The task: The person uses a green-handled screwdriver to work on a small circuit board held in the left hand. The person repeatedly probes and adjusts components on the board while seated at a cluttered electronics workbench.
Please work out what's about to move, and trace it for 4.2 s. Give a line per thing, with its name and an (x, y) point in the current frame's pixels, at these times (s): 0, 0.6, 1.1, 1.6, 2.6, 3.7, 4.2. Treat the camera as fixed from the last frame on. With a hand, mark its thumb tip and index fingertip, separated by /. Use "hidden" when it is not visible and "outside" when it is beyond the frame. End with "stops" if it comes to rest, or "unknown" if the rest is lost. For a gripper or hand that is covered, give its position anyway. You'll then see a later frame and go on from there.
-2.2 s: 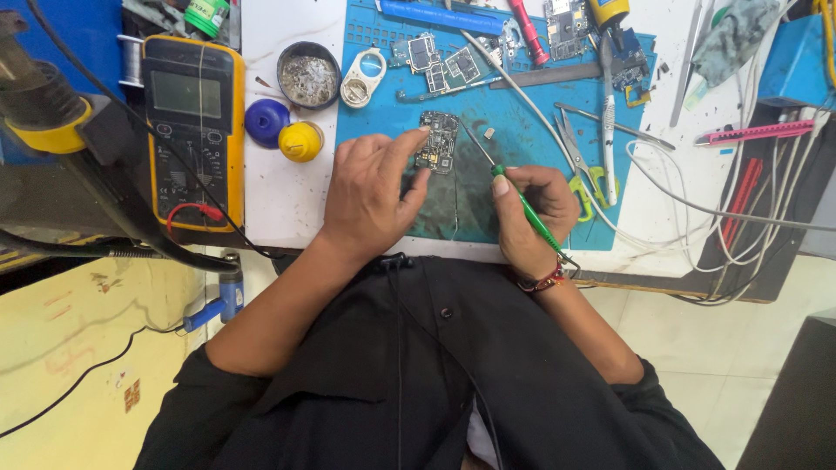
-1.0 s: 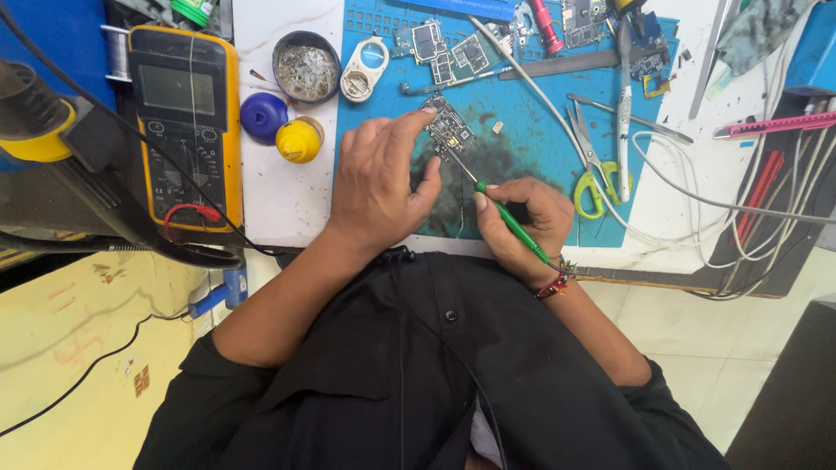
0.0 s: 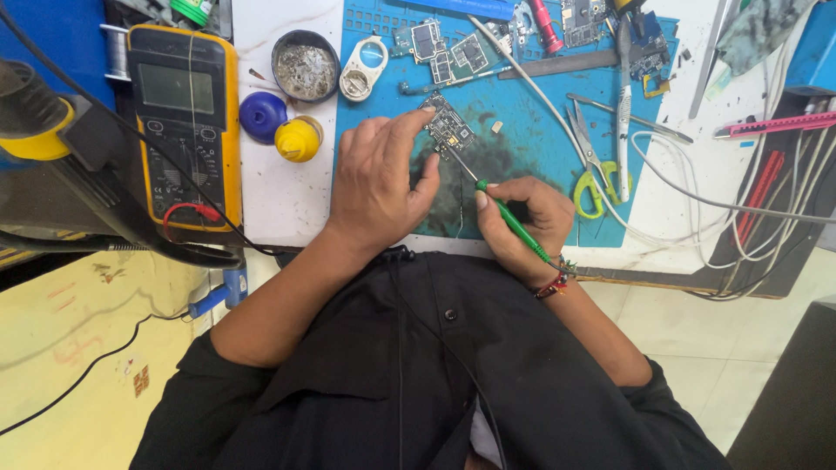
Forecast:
left hand: (433, 161)/(429, 111) (433, 161)/(429, 111) (433, 162)/(430, 113) (433, 162)/(429, 112) (433, 162)/(429, 112) (440, 169)/(438, 161) (441, 170)/(437, 164)

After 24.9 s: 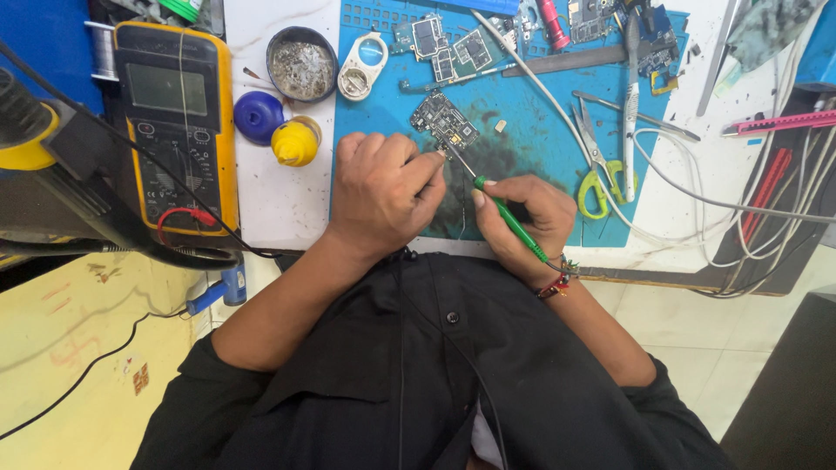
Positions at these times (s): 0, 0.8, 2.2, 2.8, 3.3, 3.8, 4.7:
green-handled soldering iron: (502, 209) (500, 207) (502, 209) (502, 208) (532, 201) (538, 199) (373, 117)
small black circuit board: (444, 121) (444, 122) (443, 123) (443, 123) (447, 127) (447, 140) hidden
left hand: (442, 170)/(439, 162) (441, 169)/(438, 166) (440, 171)/(437, 165) (439, 170)/(436, 167) (427, 163)/(444, 122) (440, 156)/(439, 114) (433, 187)/(425, 156)
right hand: (481, 193)/(489, 189) (479, 192)/(488, 185) (482, 193)/(491, 189) (482, 194)/(491, 190) (519, 186)/(529, 176) (525, 181)/(539, 171) (355, 122)/(352, 100)

